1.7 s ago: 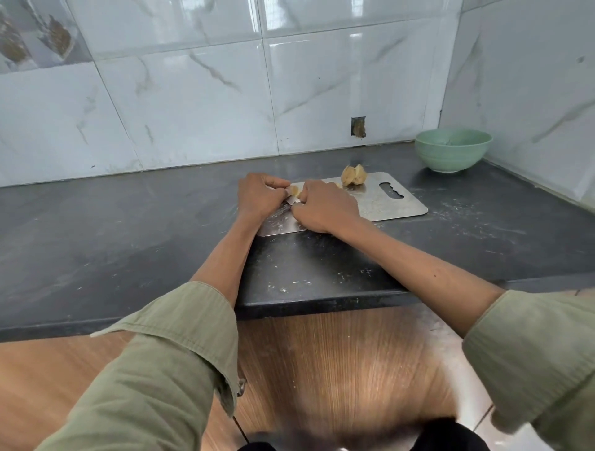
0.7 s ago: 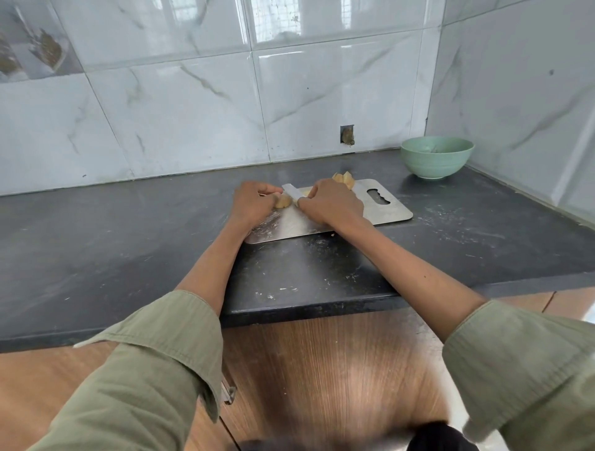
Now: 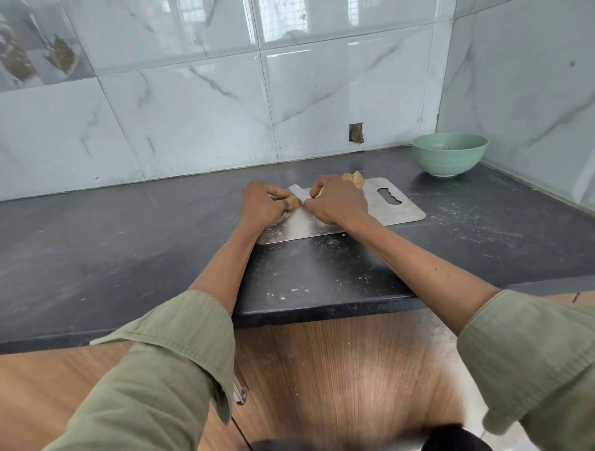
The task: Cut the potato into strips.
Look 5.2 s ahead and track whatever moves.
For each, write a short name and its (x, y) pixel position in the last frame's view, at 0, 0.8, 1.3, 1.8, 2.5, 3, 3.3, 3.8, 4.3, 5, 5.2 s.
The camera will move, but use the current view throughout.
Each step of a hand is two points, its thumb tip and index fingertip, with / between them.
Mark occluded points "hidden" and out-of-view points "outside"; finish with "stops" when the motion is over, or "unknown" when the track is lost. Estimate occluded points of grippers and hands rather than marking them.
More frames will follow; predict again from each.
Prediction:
black-handled kitchen knife: (302, 195) (299, 197) (296, 201) (297, 206) (296, 202) (296, 202) (295, 202) (295, 202) (295, 204) (300, 205) (308, 206)
left hand: (294, 203)/(292, 196) (292, 201)/(287, 196) (288, 201)/(288, 193) (278, 204)/(287, 196) (277, 206)/(288, 198) (279, 206)/(288, 198) (279, 207)/(288, 199) (280, 207)/(288, 198) (279, 209)/(288, 199) (277, 205)/(286, 197) (286, 203)/(288, 195)
right hand: (310, 200)/(312, 192) (302, 200)/(309, 197) (300, 206)/(305, 204) (300, 206)/(304, 202) (299, 204)/(303, 200) (299, 206)/(302, 199) (297, 207)/(301, 199) (298, 207)/(300, 202) (297, 206)/(298, 201) (300, 205)/(305, 207) (313, 206)/(317, 210)

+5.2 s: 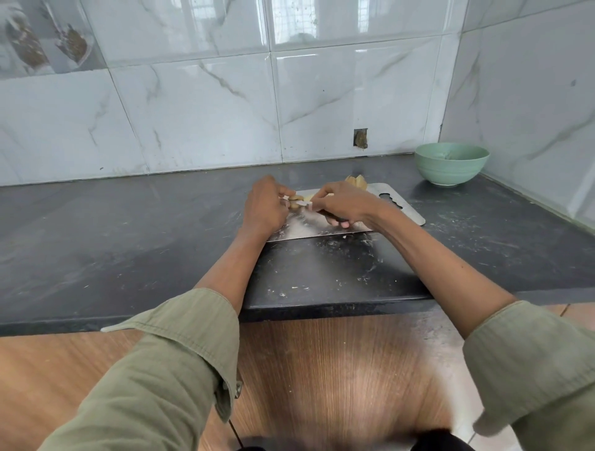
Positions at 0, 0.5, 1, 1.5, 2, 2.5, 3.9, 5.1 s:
black-handled kitchen knife: (311, 206) (339, 206) (337, 175) (320, 162) (320, 174) (323, 170) (359, 143) (358, 146)
potato piece, sliced into rounds: (299, 202) (321, 198) (321, 198) (321, 198) (322, 200) (327, 192) (330, 187) (333, 186)
left hand: (289, 203)/(292, 196) (284, 204)/(293, 198) (292, 200)/(293, 196) (299, 201)/(299, 194) (305, 184)/(298, 182) (331, 197)/(328, 185) (330, 195)/(322, 183) (329, 195)/(323, 183)
right hand: (316, 207)/(320, 211) (348, 211)/(348, 219) (365, 196)/(359, 199) (343, 178)/(354, 183) (342, 194)/(343, 193) (342, 195)/(347, 195) (361, 170)/(361, 171) (362, 165)/(365, 173)

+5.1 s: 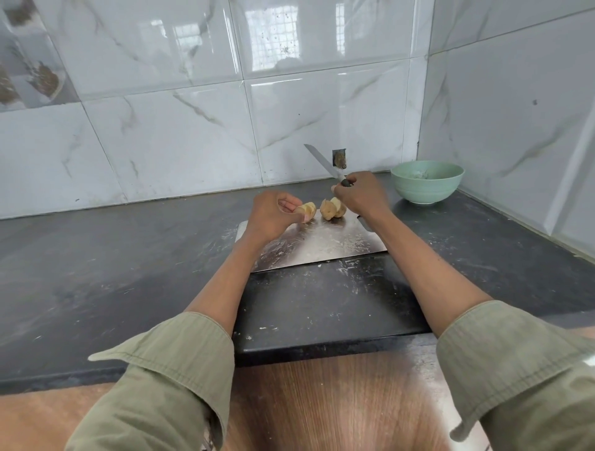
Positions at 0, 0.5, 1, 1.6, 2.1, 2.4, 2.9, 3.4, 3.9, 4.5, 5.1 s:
black-handled kitchen knife: (332, 169) (302, 201) (290, 232) (281, 243) (281, 241) (283, 225) (277, 240) (279, 242) (281, 238) (287, 205) (286, 231)
left hand: (305, 220)/(299, 208) (280, 243)/(277, 226) (277, 239)/(271, 232) (273, 241)/(274, 239) (272, 240)/(274, 239) (275, 239)/(270, 235) (267, 240)/(270, 239) (269, 242)/(272, 238) (271, 242)/(269, 241) (285, 238)/(284, 233) (280, 237)/(276, 236)
right hand: (337, 189)/(340, 196) (307, 212)/(314, 215) (302, 242)/(300, 230) (291, 250)/(286, 241) (289, 248)/(285, 238) (290, 235)/(289, 228) (286, 245)/(285, 234) (287, 248)/(286, 243) (286, 241)/(286, 237) (290, 208)/(296, 210) (292, 234)/(294, 226)

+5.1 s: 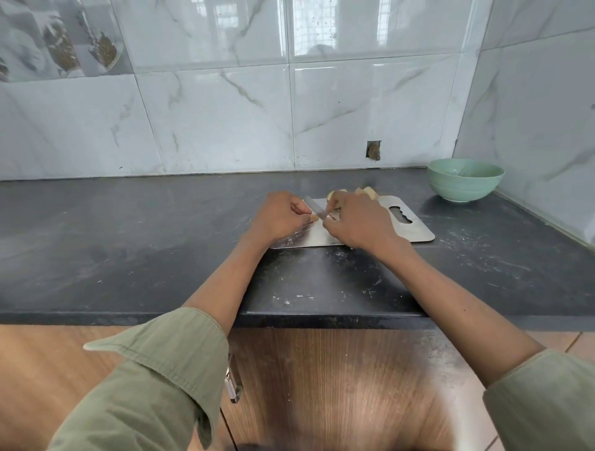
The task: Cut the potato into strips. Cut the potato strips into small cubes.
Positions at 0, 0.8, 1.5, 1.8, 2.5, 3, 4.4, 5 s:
black-handled kitchen knife: (322, 213) (319, 216) (323, 220) (318, 221) (313, 219) (335, 217) (349, 177) (349, 177)
left hand: (313, 219)/(309, 218) (306, 219)/(310, 220) (306, 217)/(306, 215) (301, 217)/(305, 217) (300, 218)/(307, 216) (302, 214)/(302, 211) (340, 197)/(330, 189) (339, 193)/(334, 185)
right hand: (327, 216)/(330, 209) (325, 219)/(324, 214) (325, 227)/(328, 217) (320, 227)/(322, 216) (311, 225)/(314, 218) (330, 215)/(335, 210) (350, 178)/(355, 178) (351, 177)/(355, 178)

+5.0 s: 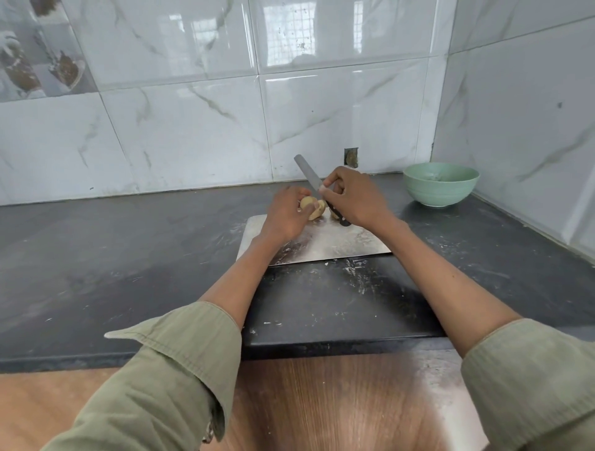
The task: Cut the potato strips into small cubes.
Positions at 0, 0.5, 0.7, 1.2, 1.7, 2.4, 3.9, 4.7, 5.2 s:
black-handled kitchen knife: (321, 188) (317, 191) (317, 214) (308, 235) (315, 230) (306, 201) (315, 236) (300, 239) (298, 239)
potato slice: (307, 203) (292, 223) (297, 237) (296, 236) (298, 233) (292, 228) (295, 238) stops
left hand: (313, 204)/(308, 197) (303, 230)/(299, 221) (307, 242)/(298, 232) (302, 241)/(294, 234) (303, 240)/(298, 228) (293, 232)/(291, 224) (294, 240)/(292, 231) (292, 240)/(290, 237) (293, 240)/(292, 237)
right hand: (323, 188)/(328, 189) (318, 194)/(325, 191) (314, 219)/(324, 213) (311, 245)/(317, 236) (318, 239)/(325, 234) (310, 209)/(318, 206) (327, 246)/(330, 237) (306, 244)/(305, 233) (307, 246)/(304, 237)

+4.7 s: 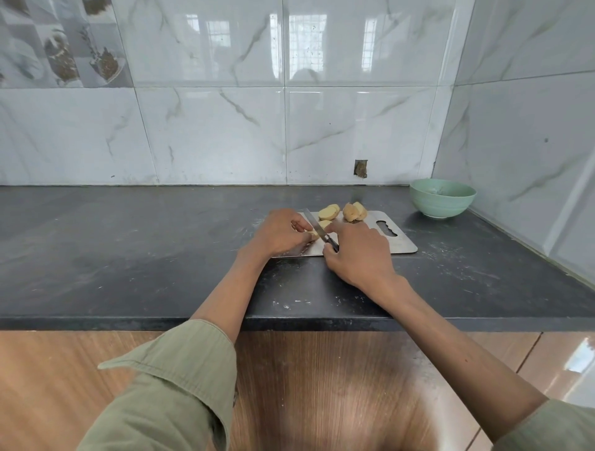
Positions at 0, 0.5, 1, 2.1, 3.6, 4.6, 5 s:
black-handled kitchen knife: (324, 234) (321, 234) (321, 238) (314, 233) (319, 213) (317, 210) (313, 217)
left hand: (312, 236)/(309, 233) (312, 236)/(311, 234) (309, 235)/(310, 232) (306, 237)/(309, 233) (303, 236)/(306, 227) (294, 235)/(309, 232) (295, 235)/(308, 232)
right hand: (330, 239)/(327, 230) (329, 241)/(325, 234) (324, 246)/(324, 240) (317, 240)/(318, 237) (321, 220)/(321, 214) (331, 220)/(332, 216) (324, 237)/(329, 240)

